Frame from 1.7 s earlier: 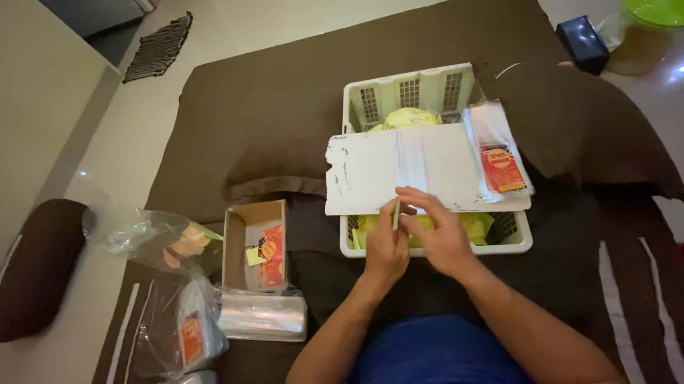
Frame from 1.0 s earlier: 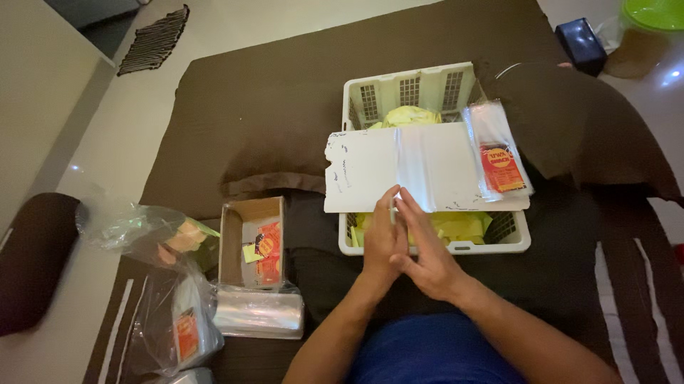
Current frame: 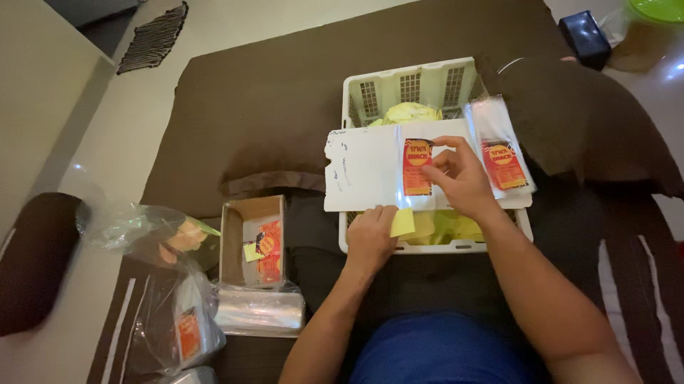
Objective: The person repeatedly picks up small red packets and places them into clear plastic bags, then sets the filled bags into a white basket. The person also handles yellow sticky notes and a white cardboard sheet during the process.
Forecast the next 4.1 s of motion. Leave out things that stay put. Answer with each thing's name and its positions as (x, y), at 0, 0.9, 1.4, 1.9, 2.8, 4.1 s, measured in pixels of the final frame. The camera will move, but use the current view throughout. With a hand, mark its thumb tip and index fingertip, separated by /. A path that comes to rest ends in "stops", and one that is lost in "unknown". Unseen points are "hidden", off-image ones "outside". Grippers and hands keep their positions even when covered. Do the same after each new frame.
stack of red stickers with yellow backing: (402, 223) (416, 232) (420, 233) (396, 211) (387, 213) (391, 220)
red snack sticker: (418, 166) (414, 181) (422, 169) (494, 166) (503, 166) (503, 166)
clear plastic bag: (415, 165) (415, 166) (423, 160) (490, 148) (497, 148) (497, 148)
left hand: (398, 222)/(395, 215) (418, 240)/(421, 228) (417, 243)/(425, 224) (407, 214)/(415, 208) (403, 208)/(390, 183) (394, 223)/(390, 208)
right hand: (424, 172)/(432, 145) (413, 169)/(416, 141) (438, 146)/(449, 116) (483, 152)/(498, 126) (388, 258)/(397, 200) (421, 175)/(426, 156)

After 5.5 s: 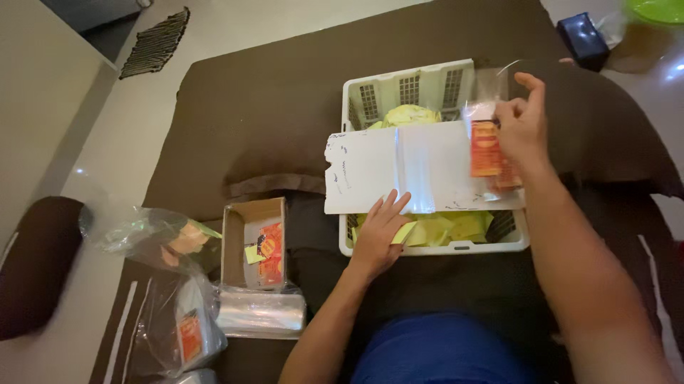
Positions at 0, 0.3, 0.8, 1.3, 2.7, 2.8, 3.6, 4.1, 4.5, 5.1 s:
stack of red stickers with yellow backing: (403, 233) (390, 225) (394, 214) (385, 214) (415, 242) (423, 234) (417, 233) (376, 222) (384, 171) (397, 202)
red snack sticker: (486, 148) (492, 167) (505, 164) (505, 164) (505, 164) (505, 164) (505, 164) hidden hidden hidden
red snack sticker: hidden hidden hidden hidden (417, 174) (416, 176) (416, 180) (502, 147) (501, 166) (501, 166)
clear plastic bag: (487, 128) (487, 147) (499, 146) (499, 146) (499, 146) (499, 146) (499, 146) hidden hidden hidden
clear plastic bag: (414, 169) (414, 169) (414, 169) (414, 169) (414, 169) (414, 169) (417, 168) (499, 127) (494, 149) (494, 149)
left hand: (401, 236)/(408, 222) (399, 222)/(400, 216) (404, 213)/(402, 195) (397, 212)/(390, 187) (414, 240)/(419, 225) (419, 243)/(425, 224) (419, 237)/(424, 225) (389, 216)/(394, 216) (387, 179)/(389, 178) (403, 213)/(394, 193)
right hand: (501, 110)/(518, 80) (493, 132)/(501, 105) (402, 217)/(398, 195) (388, 254)/(395, 204) (424, 175)/(429, 157) (423, 176)/(428, 158) (421, 166)/(436, 129) (509, 119)/(534, 81) (453, 157)/(456, 128) (419, 223)/(431, 178)

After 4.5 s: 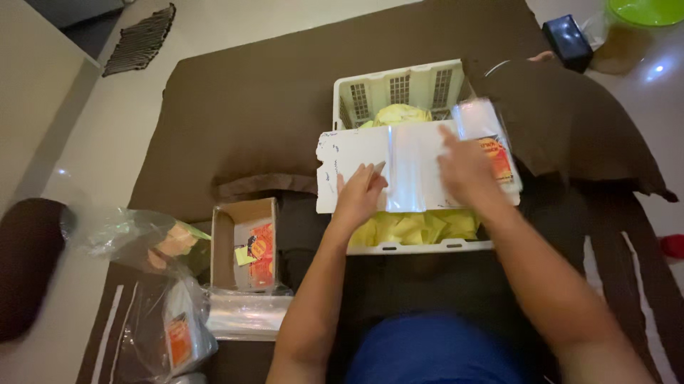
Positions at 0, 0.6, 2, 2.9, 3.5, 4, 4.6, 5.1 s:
stack of red stickers with yellow backing: (376, 174) (389, 204) (407, 244) (396, 238) (383, 232) (404, 238) (410, 236) (402, 233)
red snack sticker: hidden hidden hidden (425, 233) (411, 177) (405, 184) (404, 186) (477, 149)
clear plastic bag: (405, 167) (404, 176) (407, 177) (407, 177) (407, 177) (407, 177) (406, 174) (478, 127)
left hand: (379, 182)/(381, 181) (395, 215)/(387, 196) (410, 251)/(413, 233) (403, 242)/(403, 230) (387, 237)/(383, 218) (400, 243)/(405, 222) (412, 244)/(413, 230) (415, 236)/(417, 230)
right hand: (443, 160)/(446, 133) (412, 225)/(423, 181) (418, 235)/(412, 220) (441, 235)/(447, 217) (421, 174)/(427, 156) (412, 183)/(416, 163) (405, 168)/(401, 153) (489, 122)/(508, 92)

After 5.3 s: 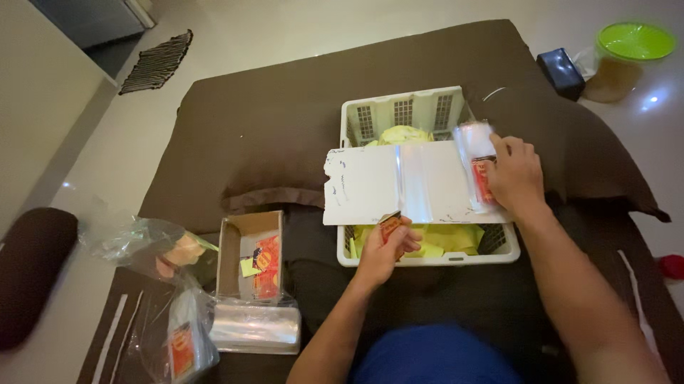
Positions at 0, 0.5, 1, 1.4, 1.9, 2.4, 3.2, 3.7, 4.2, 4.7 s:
stack of red stickers with yellow backing: (390, 226) (398, 233) (394, 229) (396, 233) (398, 245) (399, 239) (406, 244) (415, 241) (407, 244) (369, 226)
red snack sticker: (484, 180) (498, 183) (498, 183) (498, 183) (498, 183) (498, 183) (498, 183) (498, 183) (498, 183) hidden
red snack sticker: hidden hidden hidden hidden (416, 240) (439, 241) (416, 195) (415, 198) (446, 177) (481, 186)
clear plastic bag: (478, 163) (492, 167) (492, 167) (492, 167) (492, 167) (492, 167) (492, 167) (492, 167) (492, 167) hidden
clear plastic bag: (414, 182) (414, 182) (414, 182) (414, 182) (414, 182) (414, 182) (414, 182) (418, 185) (446, 164) (475, 170)
left hand: (402, 227)/(408, 224) (402, 235)/(402, 210) (401, 228)/(395, 204) (406, 232)/(395, 205) (411, 244)/(412, 230) (418, 249)/(416, 240) (411, 241)/(414, 230) (422, 244)/(418, 238) (416, 239)/(413, 235) (381, 222)/(384, 213)
right hand: (484, 163)/(493, 134) (407, 239)/(403, 212) (396, 272)/(403, 216) (390, 275)/(405, 218) (424, 240)/(423, 222) (448, 227)/(452, 221) (419, 193)/(424, 176) (415, 181)/(419, 162) (462, 154)/(472, 132) (478, 166)/(486, 146)

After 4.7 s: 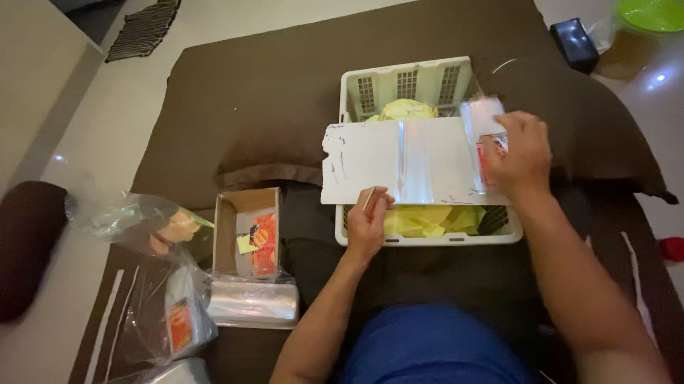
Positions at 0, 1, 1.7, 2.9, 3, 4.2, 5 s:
stack of red stickers with yellow backing: (370, 203) (395, 210) (405, 213) (392, 216) (395, 213) (413, 221) (413, 222)
red snack sticker: (489, 162) (505, 159) stops
red snack sticker: hidden hidden hidden (428, 244) (427, 235) (418, 173) (417, 170)
left hand: (382, 199)/(385, 189) (406, 206)/(402, 185) (409, 212)/(408, 188) (414, 228)/(415, 220) (406, 222)/(405, 210) (415, 225)/(416, 216) (418, 227)/(421, 219)
right hand: (486, 140)/(497, 119) (396, 249)/(410, 195) (418, 234)/(417, 188) (434, 226)/(434, 223) (448, 176)/(452, 169) (417, 152)/(417, 138) (411, 135)/(421, 104)

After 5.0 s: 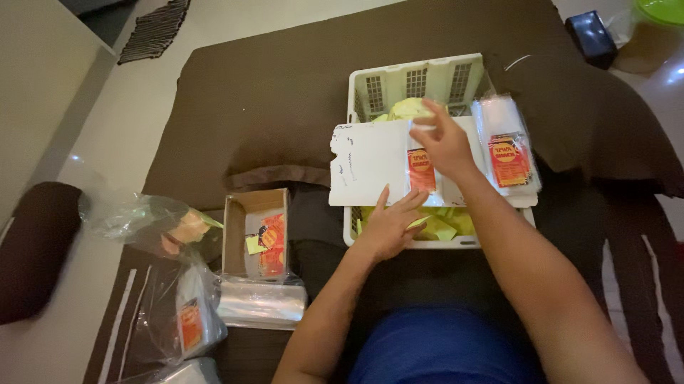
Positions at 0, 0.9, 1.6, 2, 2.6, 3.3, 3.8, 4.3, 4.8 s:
stack of red stickers with yellow backing: (418, 223) (404, 220) (401, 206) (396, 208) (398, 214) (428, 225) (424, 229) (406, 224) (409, 206)
red snack sticker: (421, 171) (498, 142) (510, 162) (510, 162) (510, 162) (510, 162) (510, 162) hidden hidden
red snack sticker: hidden hidden hidden hidden hidden (423, 170) (422, 174) (496, 146) (508, 162)
clear plastic bag: (422, 160) (498, 121) (505, 144) (505, 144) (505, 144) (505, 144) (505, 144) hidden hidden
clear plastic bag: hidden (425, 158) (425, 158) (425, 158) (425, 158) (425, 158) (424, 161) (495, 125) (503, 144)
left hand: (422, 227)/(426, 219) (418, 218)/(423, 218) (409, 204)/(407, 182) (405, 203)/(398, 177) (411, 220)/(406, 211) (426, 236)/(430, 216) (418, 239)/(427, 221) (417, 225)/(422, 218) (416, 211)/(420, 195)
right hand: (415, 135)/(425, 103) (510, 108)/(535, 71) (408, 226)/(407, 190) (396, 252)/(407, 192) (450, 177)/(450, 173) (426, 170)/(435, 150) (423, 155)/(420, 144) (507, 118)/(527, 84) (417, 210)/(420, 190)

